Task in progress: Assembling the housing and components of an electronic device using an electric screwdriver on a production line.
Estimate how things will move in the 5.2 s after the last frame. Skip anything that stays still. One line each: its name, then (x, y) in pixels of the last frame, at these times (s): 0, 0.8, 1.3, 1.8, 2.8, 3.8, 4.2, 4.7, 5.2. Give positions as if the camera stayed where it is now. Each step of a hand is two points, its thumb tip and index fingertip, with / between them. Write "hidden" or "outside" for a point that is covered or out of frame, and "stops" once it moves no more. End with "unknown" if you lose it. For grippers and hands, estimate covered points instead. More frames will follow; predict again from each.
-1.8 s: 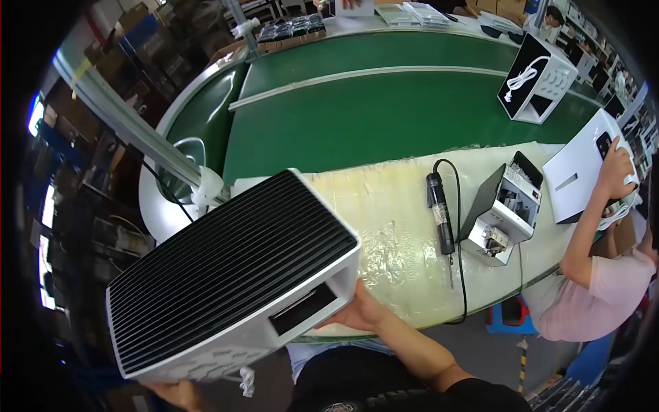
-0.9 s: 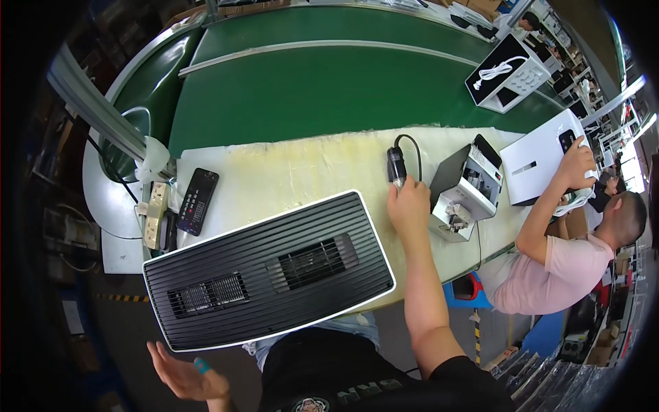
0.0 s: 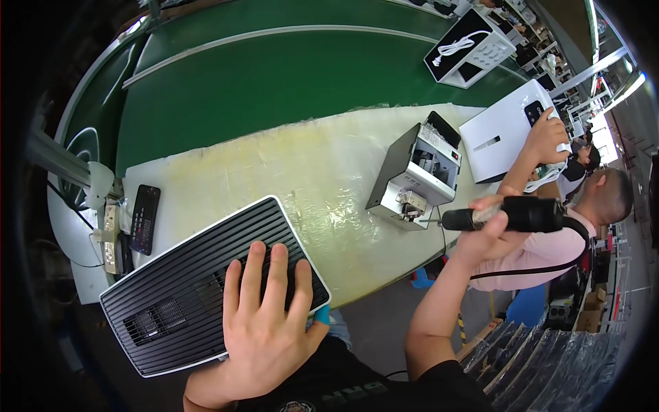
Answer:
white appliance with black ribbed panels: (214, 288) (214, 289) (213, 290) (215, 292) (216, 279) (218, 286) (217, 290) (214, 278) (223, 254)
black electric screwdriver: (499, 215) (486, 215) (532, 311) (499, 362) (494, 207) outside outside (519, 265) (466, 235)
left hand: (312, 311)/(300, 270) (309, 312)/(304, 271) (315, 311)/(303, 268) (320, 309)/(306, 267) (310, 291)/(299, 247) (234, 354)/(205, 323) (233, 354)/(204, 323) (221, 344)/(194, 321) (236, 324)/(209, 293)
right hand: (503, 211)/(517, 197) (486, 205)/(512, 200) (569, 361)/(606, 257) outside/(631, 268) (498, 196)/(509, 192) unknown

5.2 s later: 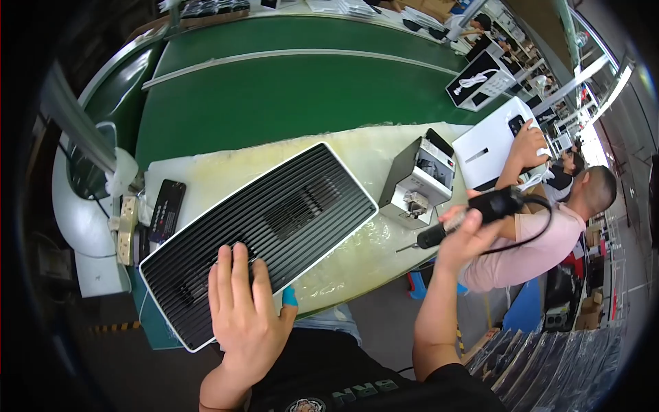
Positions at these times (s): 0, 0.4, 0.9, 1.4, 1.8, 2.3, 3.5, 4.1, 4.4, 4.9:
white appliance with black ribbed panels: (257, 242) (242, 259) (216, 268) (210, 272) (227, 267) (275, 234) (258, 286) (300, 282) (288, 282) (289, 286)
black electric screwdriver: (468, 218) (420, 357) hidden outside (438, 286) (376, 252) (489, 227) (477, 203) (510, 207) (507, 178)
left hand: (275, 299)/(258, 265) (212, 344)/(191, 317) (211, 333)/(197, 312) (213, 336)/(199, 314) (218, 341)/(203, 310) (193, 282)/(196, 268) (107, 219)/(115, 205) (355, 244)/(358, 216) (352, 245)/(359, 215) (355, 247)/(366, 218)
right hand: (480, 211)/(484, 195) outside/(569, 229) unknown

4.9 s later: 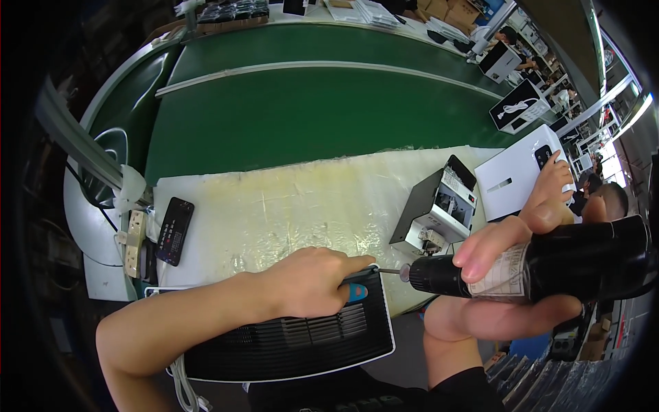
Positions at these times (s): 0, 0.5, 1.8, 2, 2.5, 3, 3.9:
white appliance with black ribbed panels: (283, 328) (280, 327) (255, 330) (252, 330) (250, 332) (269, 328) (278, 300)
black electric screwdriver: (520, 268) (490, 244) (342, 342) (204, 333) (180, 329) (512, 249) (532, 318)
left hand: (353, 294)/(367, 262) (347, 290)/(363, 259) (236, 308)/(251, 281) (240, 306)/(254, 280) (238, 309)/(251, 286) (149, 315)/(150, 280) (215, 328)/(205, 297)
right hand: (548, 277)/(564, 183) (514, 275)/(520, 165) outside/(551, 116) outside/(224, 92) outside/(185, 140) (533, 241)/(540, 229) (612, 329)/(612, 214)

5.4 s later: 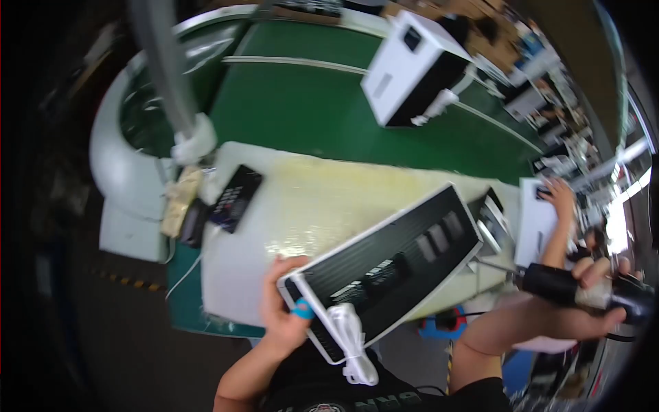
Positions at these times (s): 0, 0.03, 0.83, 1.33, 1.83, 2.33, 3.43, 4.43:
white appliance with black ribbed panels: (381, 273) (384, 269) (387, 269) (379, 288) (356, 292) (371, 284) (350, 250) (358, 66)
black electric screwdriver: (585, 291) (583, 292) (540, 281) (464, 315) (242, 319) (441, 297) (434, 295) (437, 290)
left hand: (318, 302)/(304, 265) (311, 301)/(300, 265) (303, 302)/(294, 263) (320, 295)/(310, 263) (324, 296)/(312, 263) (323, 296)/(309, 262) (274, 232)/(269, 234) (341, 42)/(355, 38)
right hand: (614, 317)/(621, 259) (611, 311)/(616, 265) (558, 277)/(561, 255) unknown

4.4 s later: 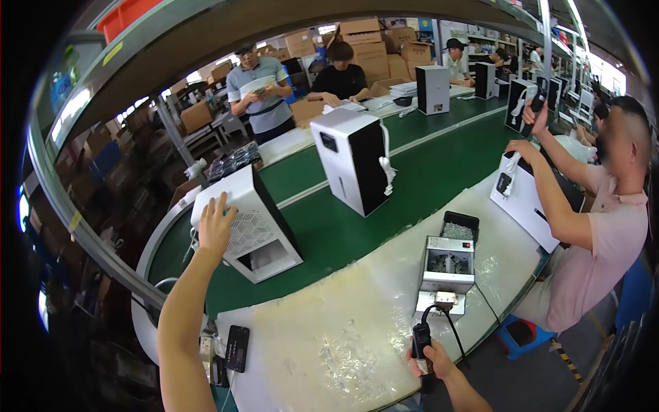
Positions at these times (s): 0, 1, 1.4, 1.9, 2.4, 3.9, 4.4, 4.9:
white appliance with black ribbed panels: (247, 227) (332, 190) stops
black electric screwdriver: (422, 355) (407, 351) (394, 308) (384, 305) stops
white appliance with black ribbed panels: (352, 162) (352, 162) (352, 162) (352, 162) (352, 162) (396, 145) (395, 143) (390, 139)
left hand: (227, 218)/(232, 209) (306, 325)/(310, 318) (309, 324)/(314, 317) (306, 319)/(311, 314) (270, 319)/(285, 312) (296, 322)/(299, 318) (296, 331)/(298, 325) (306, 327)/(307, 319)
right hand: (428, 349)/(411, 340) (396, 345)/(410, 332) (385, 305)/(400, 286) (323, 303)/(326, 291) (287, 332)/(286, 327) (399, 120)/(403, 103) (364, 112)/(385, 94) (355, 120)/(382, 113)

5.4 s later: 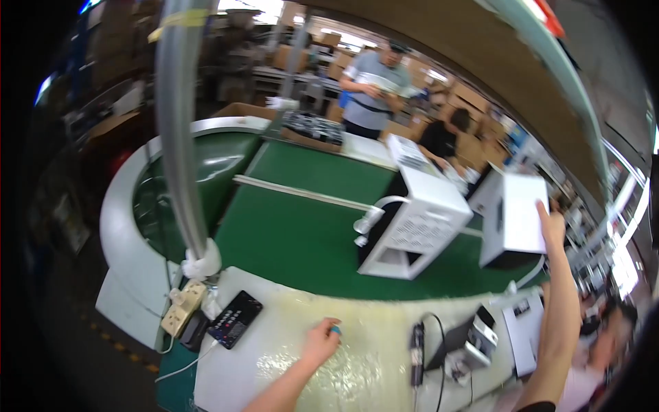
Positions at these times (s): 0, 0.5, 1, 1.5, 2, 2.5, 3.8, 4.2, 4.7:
black electric screwdriver: (417, 354) (417, 354) (417, 354) (417, 354) (417, 354) (417, 351) outside outside (542, 411)
white appliance with black ribbed panels: (513, 219) (548, 289) (313, 378) (253, 382) (269, 407) outside outside stops
left hand: (337, 331)/(339, 323) (334, 347)/(340, 339) outside (173, 411)/(188, 398) (177, 365)/(208, 371) outside/(433, 410) outside/(435, 409) stops
right hand: (541, 203)/(547, 221) (625, 269)/(602, 278) outside unknown

